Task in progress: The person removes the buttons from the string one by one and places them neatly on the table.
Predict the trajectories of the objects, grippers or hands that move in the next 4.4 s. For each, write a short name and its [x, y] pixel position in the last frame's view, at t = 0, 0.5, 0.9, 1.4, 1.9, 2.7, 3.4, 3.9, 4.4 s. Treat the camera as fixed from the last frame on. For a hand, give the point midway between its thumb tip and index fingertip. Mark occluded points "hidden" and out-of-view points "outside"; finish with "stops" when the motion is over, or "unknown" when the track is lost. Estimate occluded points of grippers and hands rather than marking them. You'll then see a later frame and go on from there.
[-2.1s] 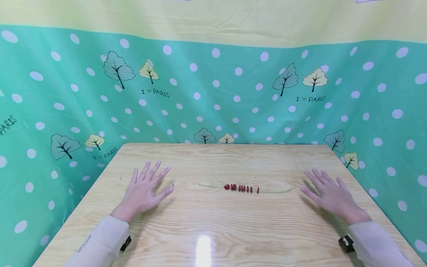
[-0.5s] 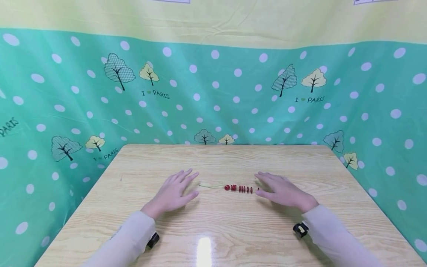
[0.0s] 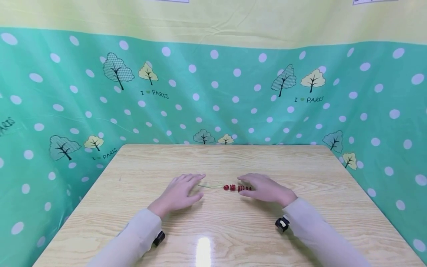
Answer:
left hand: [201, 185] [207, 186] [213, 185] [220, 185] [221, 185] [225, 186] [230, 184] stops
right hand: [237, 186] [229, 188] [227, 189] [228, 190] [229, 188] stops

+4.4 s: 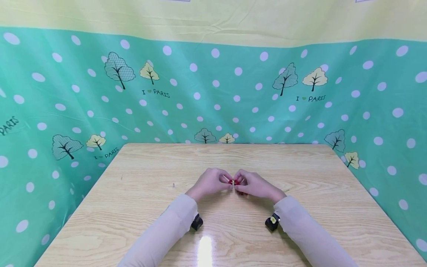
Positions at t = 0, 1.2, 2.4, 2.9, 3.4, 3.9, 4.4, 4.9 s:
red button: [231, 182] [223, 177] [212, 171] [207, 172] [205, 171] [204, 174] [206, 178] [208, 180]
left hand: [230, 185] [223, 180] [211, 174] [207, 174] [204, 174] [203, 176] [205, 181] [207, 183]
right hand: [232, 186] [234, 186] [235, 185] [237, 185] [239, 185] stops

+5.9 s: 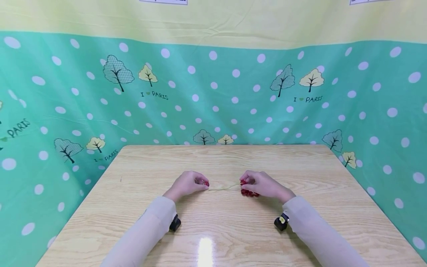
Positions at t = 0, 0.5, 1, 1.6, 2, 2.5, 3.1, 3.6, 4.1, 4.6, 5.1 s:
left hand: [205, 187] [206, 187] [205, 187] [206, 186] [210, 183] [217, 183] [228, 185] [234, 186] [238, 185] stops

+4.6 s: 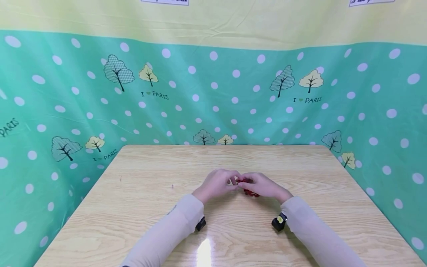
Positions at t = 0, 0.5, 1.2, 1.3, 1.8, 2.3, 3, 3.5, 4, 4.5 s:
red button: hidden [238, 181] [235, 180] [234, 179] [232, 178] [229, 176] [224, 175] [220, 174] [216, 173] [212, 172]
left hand: [239, 186] [237, 185] [234, 183] [233, 183] [231, 181] [228, 179] [223, 178] [219, 177] [215, 177] [211, 175]

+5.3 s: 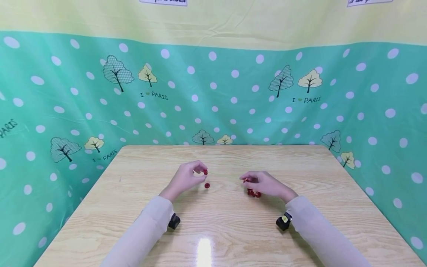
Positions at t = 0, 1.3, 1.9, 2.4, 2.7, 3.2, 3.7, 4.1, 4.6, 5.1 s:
red button: [206, 172] [200, 177] [201, 183] [202, 185] [202, 185] hidden hidden hidden [201, 185] [201, 185]
left hand: [204, 175] [199, 180] [200, 186] [199, 187] [200, 186] [212, 182] [224, 181] [233, 184] [239, 185] [241, 185]

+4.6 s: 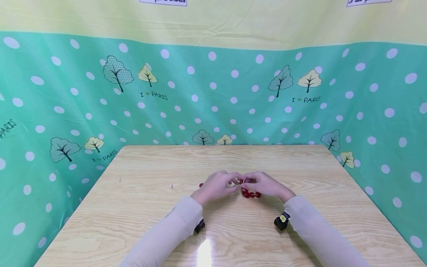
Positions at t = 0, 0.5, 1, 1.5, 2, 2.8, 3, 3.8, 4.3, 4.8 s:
red button: hidden [240, 182] [241, 181] [240, 179] [238, 176] [235, 175] [233, 173] [226, 169] [224, 169] [220, 168]
left hand: [239, 185] [241, 185] [241, 184] [240, 182] [238, 179] [236, 176] [234, 175] [227, 170] [225, 170] [220, 169]

